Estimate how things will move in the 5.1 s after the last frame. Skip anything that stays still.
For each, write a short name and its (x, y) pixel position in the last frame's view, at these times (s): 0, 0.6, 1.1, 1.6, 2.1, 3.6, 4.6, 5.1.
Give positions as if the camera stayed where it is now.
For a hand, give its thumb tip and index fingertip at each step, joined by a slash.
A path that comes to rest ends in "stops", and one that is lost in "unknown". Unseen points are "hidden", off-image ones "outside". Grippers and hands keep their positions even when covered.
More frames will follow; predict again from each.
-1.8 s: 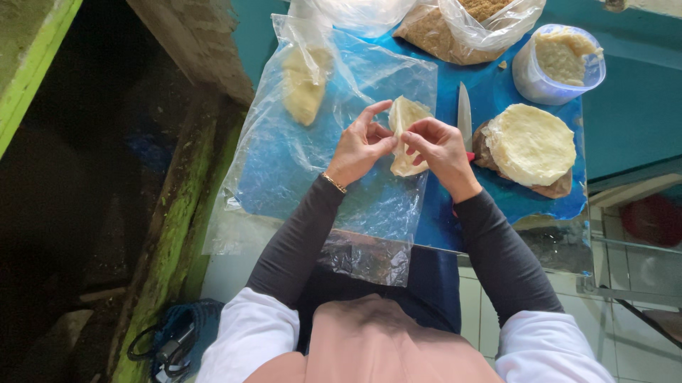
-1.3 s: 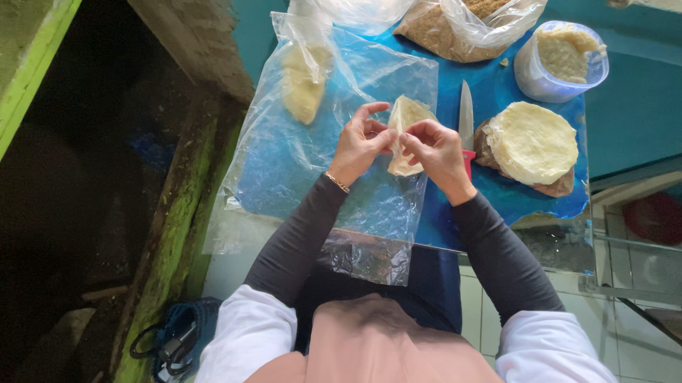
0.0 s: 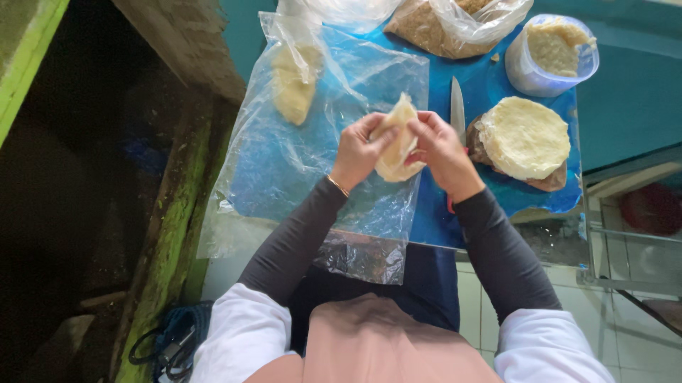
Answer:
small stack of round pastry wrappers: (396, 143) (387, 124) (362, 138) (362, 138) (362, 138) (362, 138) (366, 134) (373, 135)
thin round pastry wrapper: (405, 140) (453, 135) (519, 158) (551, 149) (519, 138) (526, 137) stops
left hand: (395, 131)/(396, 123) (357, 117)/(360, 110) (485, 147)/(485, 111) (545, 125)/(549, 108) (514, 106)/(524, 89) (331, 131)/(319, 125) (349, 159)/(336, 113) (357, 158)/(340, 107)
right hand: (409, 127)/(408, 118) (470, 125)/(476, 114) (537, 135)/(534, 131) (590, 128)/(594, 122) (548, 109)/(548, 108) (445, 157)/(446, 149) (361, 160)/(363, 150) (363, 155)/(372, 141)

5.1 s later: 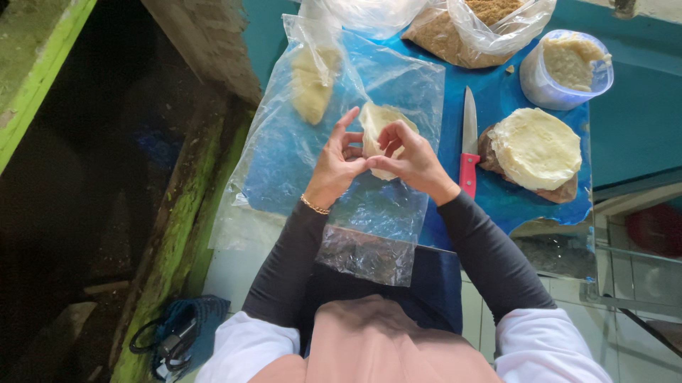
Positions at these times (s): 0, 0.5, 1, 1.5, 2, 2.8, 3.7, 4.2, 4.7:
small stack of round pastry wrappers: (386, 138) (393, 141) (387, 151) (402, 151) (404, 151) (407, 146) (383, 149) stops
thin round pastry wrapper: hidden hidden hidden hidden (410, 148) (415, 133) (515, 124) (568, 138) (530, 147)
left hand: (368, 160)/(354, 110) (376, 161)/(369, 111) (373, 147)/(368, 137) (390, 145)/(392, 130) (392, 127)/(394, 124) (392, 129)/(389, 129) (356, 134)/(345, 114) (542, 126)/(538, 123) (526, 115)/(519, 112)
right hand: (374, 157)/(383, 144) (383, 153)/(391, 145) (391, 145)/(390, 130) (399, 128)/(401, 125) (411, 122)/(409, 123) (404, 129)/(416, 124) (510, 100)/(511, 107) (607, 115)/(596, 124) (560, 115)/(557, 124)

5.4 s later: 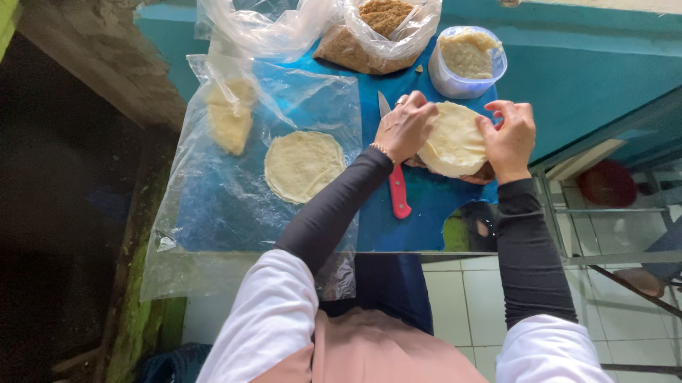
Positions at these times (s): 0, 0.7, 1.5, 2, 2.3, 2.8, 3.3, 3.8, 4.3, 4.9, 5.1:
left hand: (430, 125)/(433, 112) (309, 155)/(308, 147) (293, 165)/(285, 169) (297, 159)/(287, 162) (295, 153)/(286, 152) (295, 159)/(294, 151) (306, 167)/(294, 147) (299, 167)/(289, 145) (308, 170)/(294, 140) (301, 159)/(300, 159) (306, 164)/(307, 161)
right hand: (480, 118)/(491, 108) (470, 165)/(477, 164) (317, 182)/(318, 176) (315, 169)/(314, 162) (313, 169)/(314, 160) (307, 174)/(311, 168) (312, 168)/(314, 167) (319, 162)/(320, 161) (319, 162)/(326, 162) (325, 154)/(334, 155) (323, 158)/(325, 149)

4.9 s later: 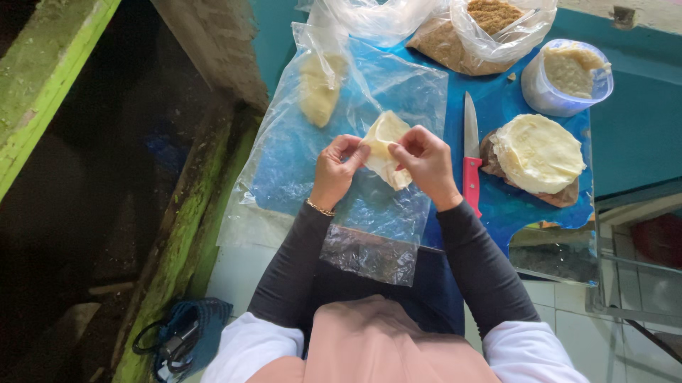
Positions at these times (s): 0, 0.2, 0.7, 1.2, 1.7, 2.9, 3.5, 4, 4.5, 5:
small stack of round pastry wrappers: (390, 149) (391, 152) (386, 151) (382, 151) (397, 134) (416, 169) (409, 182) (417, 196) (401, 193) (405, 176)
thin round pastry wrapper: hidden hidden hidden hidden hidden (423, 171) (417, 179) (427, 195) (479, 192) (529, 208)
left hand: (366, 146)/(364, 146) (371, 152)/(372, 149) (362, 144)/(364, 147) (378, 168)/(369, 139) (389, 150)/(388, 110) (410, 164)/(400, 124) (399, 170)/(416, 132) (403, 180)/(422, 145) (378, 181)/(401, 147) (389, 161)/(409, 126)
right hand: (391, 146)/(400, 149) (390, 149)/(393, 141) (377, 176)/(385, 167) (386, 154)/(387, 155) (404, 135)/(404, 131) (425, 157)/(428, 147) (432, 172)/(414, 164) (439, 175)/(441, 170) (503, 172)/(510, 168) (551, 181)/(543, 180)

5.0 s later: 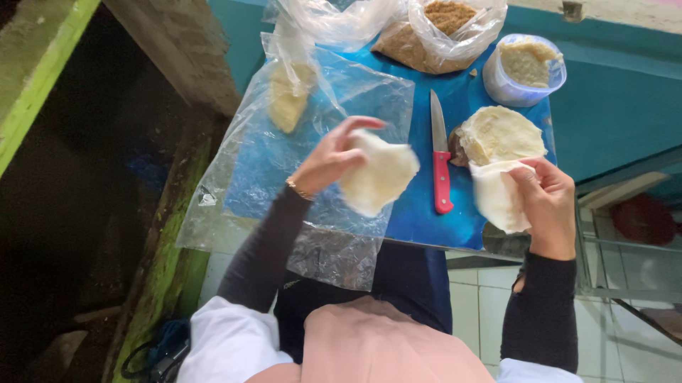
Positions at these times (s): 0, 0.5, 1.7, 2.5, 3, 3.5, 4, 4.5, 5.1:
small stack of round pastry wrappers: (377, 172) (352, 174) stops
thin round pastry wrapper: (501, 195) (498, 208) (501, 144) stops
left hand: (363, 160)/(380, 125) (481, 198)/(478, 190) (493, 109)/(486, 107) (485, 115)/(487, 106) (489, 170)/(489, 164) (498, 160)/(495, 159) (492, 176)/(492, 174) (397, 155)/(402, 147) (331, 162)/(325, 164)
right hand: (517, 167)/(511, 167) (520, 186)/(511, 189) (535, 113)/(533, 116) (515, 164)/(516, 154) (504, 171)/(507, 163) (526, 158)/(525, 152) (532, 172)/(530, 164) (527, 166)/(526, 159) (349, 188)/(355, 180)

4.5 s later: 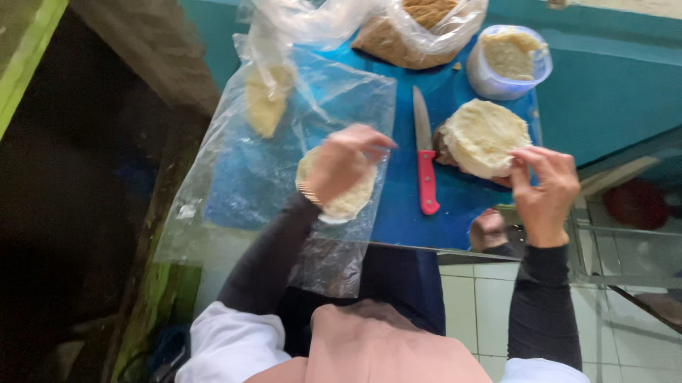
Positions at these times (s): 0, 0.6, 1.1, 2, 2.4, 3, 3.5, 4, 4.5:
small stack of round pastry wrappers: (337, 186) (334, 182) (334, 177) (336, 176) (338, 176) (353, 174) (373, 171) (374, 183) (373, 185)
left hand: (381, 156)/(387, 147) (316, 164)/(310, 166) (320, 192)/(311, 176) (333, 189)/(336, 189) (328, 189)/(329, 190) (339, 166)/(339, 165) (374, 164)/(374, 159) (380, 167)/(375, 155) (378, 169)/(379, 164)
right hand: (515, 161)/(513, 154) (335, 191)/(340, 182) (329, 214)/(335, 202) (348, 189)/(346, 186) (350, 187)/(347, 187) (395, 155)/(387, 153) (397, 162)/(395, 154) (396, 162)/(391, 161) (386, 170)/(393, 155)

